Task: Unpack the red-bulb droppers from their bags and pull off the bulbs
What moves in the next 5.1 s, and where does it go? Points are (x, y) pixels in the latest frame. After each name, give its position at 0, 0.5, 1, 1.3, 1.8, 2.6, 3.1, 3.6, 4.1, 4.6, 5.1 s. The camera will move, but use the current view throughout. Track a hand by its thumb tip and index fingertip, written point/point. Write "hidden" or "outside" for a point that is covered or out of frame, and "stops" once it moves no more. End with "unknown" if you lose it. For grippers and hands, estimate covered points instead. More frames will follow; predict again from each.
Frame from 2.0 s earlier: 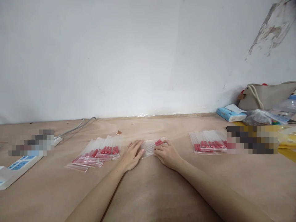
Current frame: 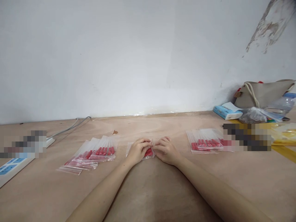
bunch of red-bulb droppers: hidden hidden hidden hidden hidden hidden hidden hidden (158, 149) (174, 139) (172, 142)
left hand: (150, 146)/(154, 146) (149, 150)/(151, 152) (150, 149)/(153, 150) (152, 151)/(155, 152) (150, 151)/(153, 153) (142, 160)/(144, 146) (143, 158)/(143, 146) (143, 158)/(144, 147) (142, 157)/(143, 146) (140, 155)/(141, 146) (140, 155)/(141, 146)
right hand: (156, 149)/(153, 150) (155, 151)/(153, 155) (155, 153)/(152, 155) (156, 152)/(155, 155) (155, 154)/(155, 156) (152, 159)/(153, 154) (151, 158)/(150, 151) unknown

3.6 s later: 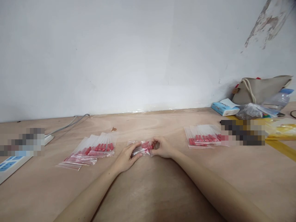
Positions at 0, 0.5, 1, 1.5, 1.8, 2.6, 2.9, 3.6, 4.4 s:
bunch of red-bulb droppers: hidden (155, 145) (171, 135) (169, 138) stops
pair of red-bulb droppers: hidden hidden (139, 143) (139, 143) (139, 143) (142, 147) (143, 148) (153, 147) (176, 136)
left hand: (141, 153)/(142, 143) (140, 153)/(141, 143) (139, 151)/(140, 142) (139, 151)/(140, 143) (139, 151)/(140, 142) (137, 151)/(141, 143) (139, 157)/(141, 143) (140, 163)/(144, 147) (137, 155)/(144, 151)

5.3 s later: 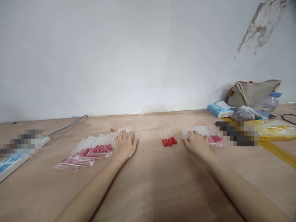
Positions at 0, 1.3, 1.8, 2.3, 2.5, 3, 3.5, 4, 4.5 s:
clear zip bag: (197, 134) (149, 155) (145, 158) (146, 162) (145, 163) (142, 164) (142, 166) (140, 166) (144, 162)
left hand: (137, 139)/(132, 132) (134, 149)/(135, 140) (145, 161)/(146, 148) (149, 154)/(156, 152) (152, 155)/(155, 155) (149, 152)/(152, 154) (153, 158)/(154, 161) (147, 155)/(150, 156) (145, 165)/(150, 153)
right hand: (185, 139)/(190, 136) (153, 147)/(156, 138) (152, 157)/(156, 148) (151, 160)/(155, 149) (151, 159)/(156, 150) (155, 160)/(149, 160) (157, 158)/(153, 163) (157, 163)/(156, 164) (152, 158)/(151, 158)

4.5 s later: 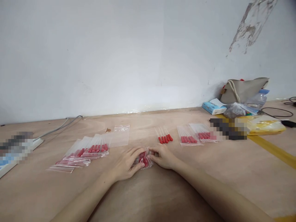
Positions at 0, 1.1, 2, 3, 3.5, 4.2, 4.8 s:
bunch of red-bulb droppers: hidden (144, 158) (149, 157) (169, 125) (151, 138) (157, 137) (156, 136)
left hand: (142, 163)/(147, 152) (142, 162)/(145, 151) (141, 164)/(144, 153) (140, 152)/(143, 145) (153, 133)/(152, 135) (156, 133)/(156, 132) (137, 157)/(142, 152)
right hand: (149, 156)/(148, 156) (148, 166)/(147, 159) (152, 163)/(148, 159) (169, 127)/(170, 124) (152, 141)/(150, 140) (161, 144)/(163, 133) (154, 154)/(154, 155)

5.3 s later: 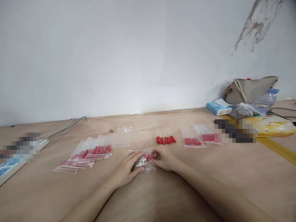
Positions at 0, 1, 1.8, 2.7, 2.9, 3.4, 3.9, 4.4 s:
clear zip bag: (143, 160) (145, 160) (141, 160) (139, 170) (131, 152) (123, 137) stops
clear zip bag: (191, 138) (191, 138) (191, 138) (191, 138) (190, 137) (193, 142) (150, 168) (148, 170)
pair of red-bulb droppers: (146, 158) (164, 148) (166, 137) stops
left hand: (143, 168)/(145, 153) (142, 168)/(145, 153) (153, 181)/(158, 164) (140, 162)/(136, 155) (128, 142)/(125, 145) (125, 134)/(123, 130) (148, 165)/(149, 158) (148, 160)/(151, 151)
right hand: (154, 160)/(154, 159) (167, 147)/(164, 145) (169, 140)/(162, 137) (179, 137)/(179, 137) (182, 144)/(182, 139) (194, 151)/(194, 154) (161, 149)/(164, 151) (158, 160)/(161, 152)

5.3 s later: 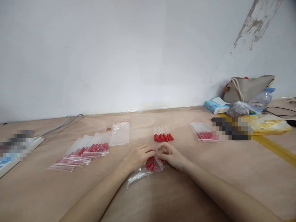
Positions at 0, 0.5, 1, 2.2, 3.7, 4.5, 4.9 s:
clear zip bag: (147, 168) (144, 169) (146, 166) (147, 158) stops
bunch of red-bulb droppers: hidden hidden hidden (148, 154) (161, 148) (175, 132) (173, 133)
left hand: (153, 155)/(156, 157) (153, 155)/(156, 156) (156, 158)/(153, 161) (145, 163)/(148, 149) stops
right hand: (156, 155)/(159, 151) (159, 159)/(153, 162) (159, 161)/(157, 165) (153, 160)/(152, 154) (164, 147)/(164, 145) (174, 134)/(172, 132) (171, 137)/(172, 131)

